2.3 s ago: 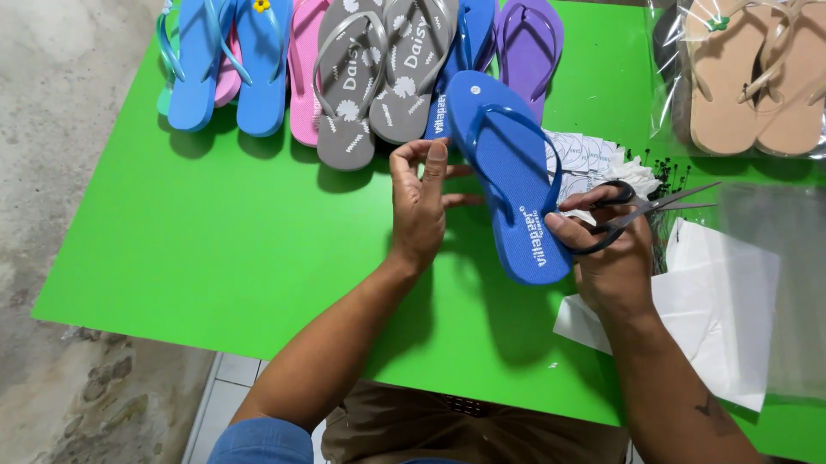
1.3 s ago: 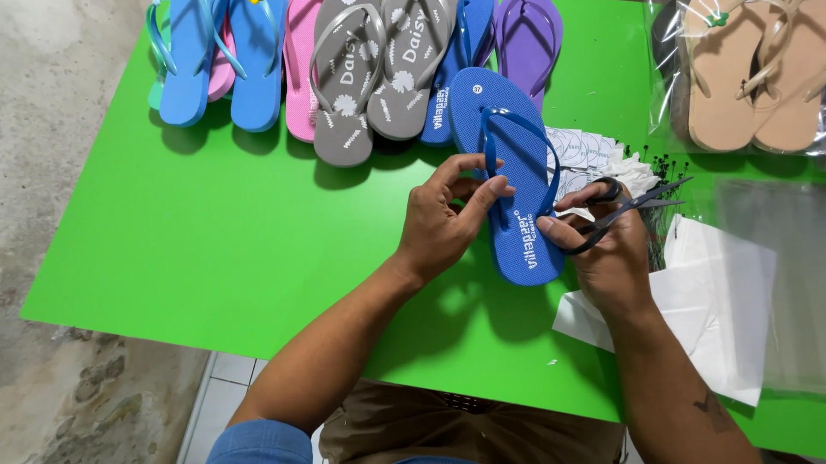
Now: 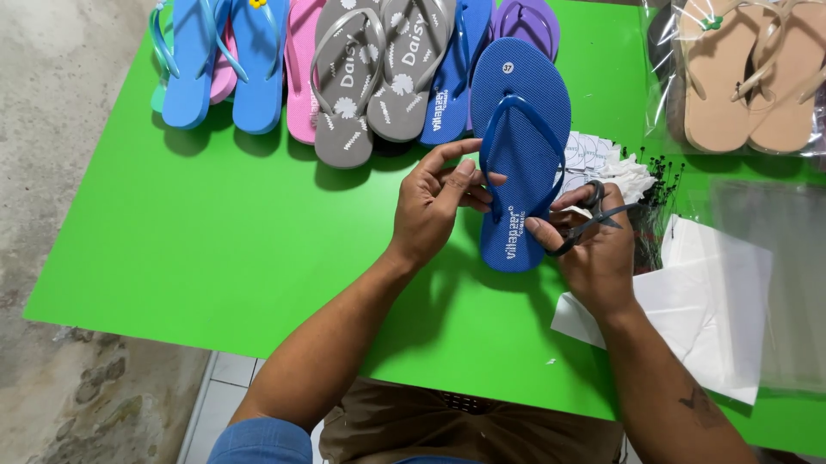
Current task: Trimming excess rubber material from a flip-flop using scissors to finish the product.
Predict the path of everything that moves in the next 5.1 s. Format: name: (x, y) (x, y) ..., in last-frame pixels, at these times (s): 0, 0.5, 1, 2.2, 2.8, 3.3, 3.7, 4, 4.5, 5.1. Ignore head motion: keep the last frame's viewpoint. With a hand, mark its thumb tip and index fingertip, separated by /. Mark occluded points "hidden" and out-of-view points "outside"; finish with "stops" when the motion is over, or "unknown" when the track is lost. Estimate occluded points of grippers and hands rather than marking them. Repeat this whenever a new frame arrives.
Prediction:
dark blue Villapaer flip-flop: (519, 155) (510, 165) (508, 164) (539, 144) (522, 150) (516, 158) (516, 159) (510, 165) (509, 171) (508, 178)
black-handled scissors: (594, 219) (598, 213) (599, 211) (617, 212) (606, 215) (609, 208) (610, 209) (606, 211) (598, 214) (608, 212)
left hand: (468, 161)/(483, 144) (492, 169)/(491, 161) (504, 183)/(493, 162) (502, 177)/(487, 159) (482, 161)/(486, 164) (490, 172)/(499, 191) (489, 164)/(490, 165) (475, 154)/(466, 134) (472, 161)/(480, 132) (466, 154)/(471, 125)
right hand: (533, 217)/(567, 202) (527, 220)/(561, 202) (530, 220)/(565, 201) (538, 209)/(575, 195) (530, 214)/(565, 201) (535, 215)/(566, 199) (535, 215)/(565, 199) (530, 219)/(560, 201) stops

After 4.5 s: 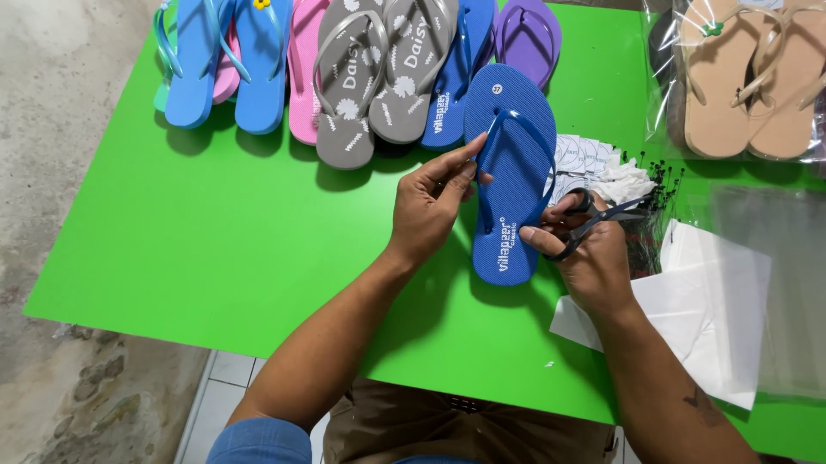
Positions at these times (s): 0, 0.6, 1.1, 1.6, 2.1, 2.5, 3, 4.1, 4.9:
dark blue Villapaer flip-flop: (510, 174) (508, 182) (506, 181) (506, 177) (521, 159) (521, 154) (522, 160) (539, 193) (509, 233)
black-handled scissors: (598, 218) (608, 216) (604, 216) (604, 216) (613, 218) (611, 222) (617, 214) (672, 213) (648, 222)
left hand: (473, 164)/(481, 135) (467, 157)/(472, 129) (464, 163)/(471, 134) (466, 166)/(478, 133) (501, 189)/(475, 167) (499, 195)/(485, 198) (508, 197)/(484, 169) (516, 225)/(505, 188) (483, 168)/(473, 130)
right hand: (522, 232)/(552, 213) (528, 223)/(555, 208) (526, 226)/(553, 210) (526, 227)/(553, 211) (532, 215)/(564, 205) (535, 210)/(573, 204) (542, 209)/(572, 201) (589, 192)/(617, 190) (554, 222)/(574, 211)

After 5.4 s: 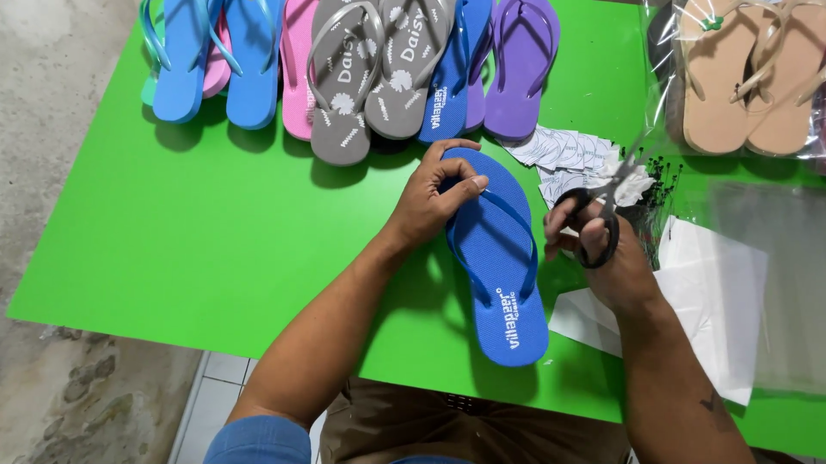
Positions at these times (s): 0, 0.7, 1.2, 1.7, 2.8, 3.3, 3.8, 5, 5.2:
dark blue Villapaer flip-flop: (497, 255) (475, 255) (470, 258) (471, 258) (480, 258) (492, 259) (507, 192) (501, 209) (503, 215)
black-handled scissors: (608, 204) (528, 275) (524, 270) (522, 271) (545, 239) (548, 230) (598, 202) (573, 215) (564, 221)
left hand: (483, 180)/(475, 194) (475, 184)/(458, 200) (474, 190)/(458, 203) (476, 188)/(459, 203) (487, 194)/(472, 202) (498, 196)/(482, 198) (509, 191)/(490, 175) (526, 210)/(521, 195) (531, 219)/(518, 202)
right hand: (600, 218)/(549, 226) (531, 291)/(544, 339) (523, 286)/(556, 330) (525, 288)/(546, 334) (533, 257)/(536, 285) (518, 246)/(523, 239) (537, 222)/(547, 213) (523, 231)/(533, 220) (515, 236)/(528, 223)

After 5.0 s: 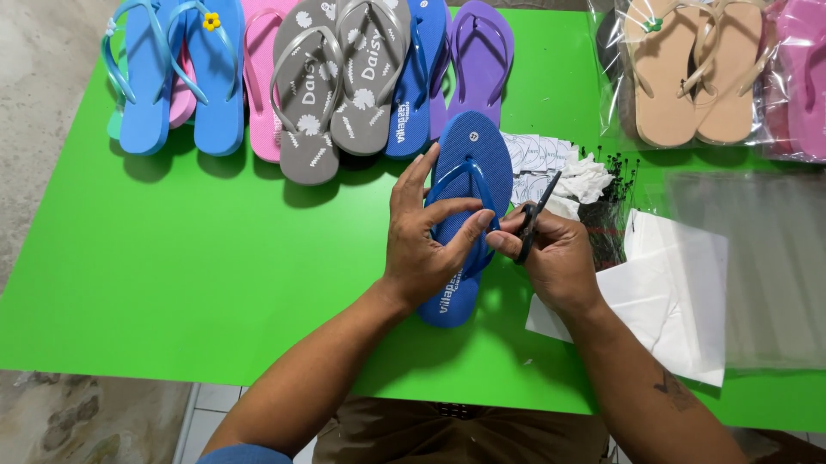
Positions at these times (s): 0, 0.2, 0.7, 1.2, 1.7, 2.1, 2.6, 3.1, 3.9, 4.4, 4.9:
dark blue Villapaer flip-flop: (465, 217) (467, 222) (465, 225) (467, 227) (466, 227) (466, 227) (463, 252) (454, 264) (463, 274) (457, 272) (452, 265)
black-handled scissors: (534, 217) (526, 223) (541, 216) (545, 214) (544, 214) (545, 213) (571, 218) (558, 215) (554, 236) stops
left hand: (486, 216)/(480, 202) (492, 224)/(479, 208) (481, 213)/(480, 202) (480, 208)/(483, 196) (479, 210)/(483, 199) (478, 211)/(483, 199) (423, 160)/(421, 142) (447, 189)/(453, 145) (456, 196)/(454, 157) (443, 187)/(449, 152) (426, 175)/(439, 148)
right hand: (488, 236)/(497, 224) (481, 241)/(493, 227) (491, 234)/(493, 223) (496, 234)/(496, 223) (494, 234)/(494, 224) (493, 236)/(493, 227) (503, 244)/(501, 240) (497, 225)/(493, 223) (488, 228)/(496, 225) (483, 235)/(493, 229) (483, 237)/(487, 233)

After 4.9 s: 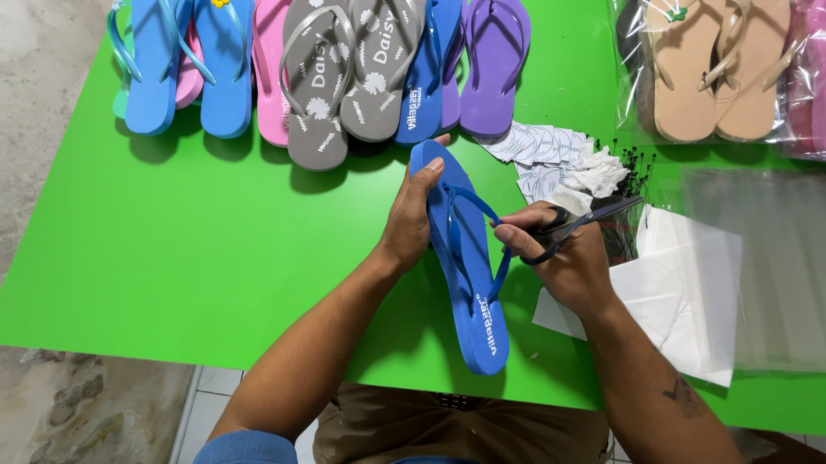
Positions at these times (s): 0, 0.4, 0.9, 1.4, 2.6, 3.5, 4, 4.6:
dark blue Villapaer flip-flop: (461, 256) (455, 250) (459, 252) (459, 247) (445, 247) (461, 245) (479, 217) (478, 212)
black-handled scissors: (569, 227) (584, 218) (538, 198) (547, 191) (483, 210) (562, 181) (579, 187) (562, 202)
left hand: (438, 163)/(452, 136) (449, 159)/(457, 164) (452, 171)/(456, 140) (458, 178)/(446, 129) (499, 206)/(498, 203) (448, 209)/(431, 194) (494, 206)/(483, 177) (507, 237)/(489, 182)
right hand: (494, 228)/(498, 225) (510, 208)/(509, 243) (512, 216)/(523, 209) (515, 208)/(524, 200) (478, 234)/(501, 217) (524, 200)/(538, 198) (533, 201)/(570, 189) (523, 210)/(564, 211)

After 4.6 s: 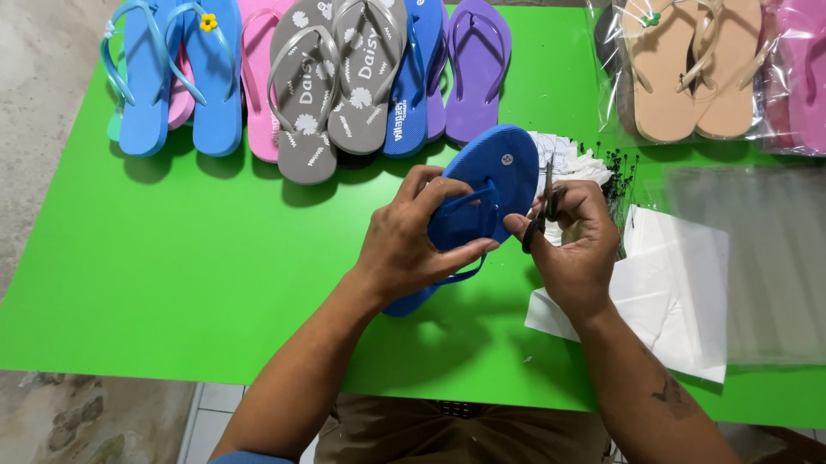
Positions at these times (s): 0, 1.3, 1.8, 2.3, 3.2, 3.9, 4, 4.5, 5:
dark blue Villapaer flip-flop: (462, 219) (454, 197) stops
black-handled scissors: (545, 206) (507, 226) (512, 223) (514, 226) (513, 230) (515, 224) (512, 228) (512, 225) (517, 222)
left hand: (491, 242)/(470, 190) (466, 223)/(455, 185) stops
right hand: (508, 216)/(547, 215) (494, 254)/(529, 257) (501, 256)/(538, 246) (506, 256)/(544, 250) (505, 261)/(544, 256) (503, 254)/(533, 252) (504, 258)/(534, 254) (503, 258)/(539, 253) (511, 253)/(541, 247)

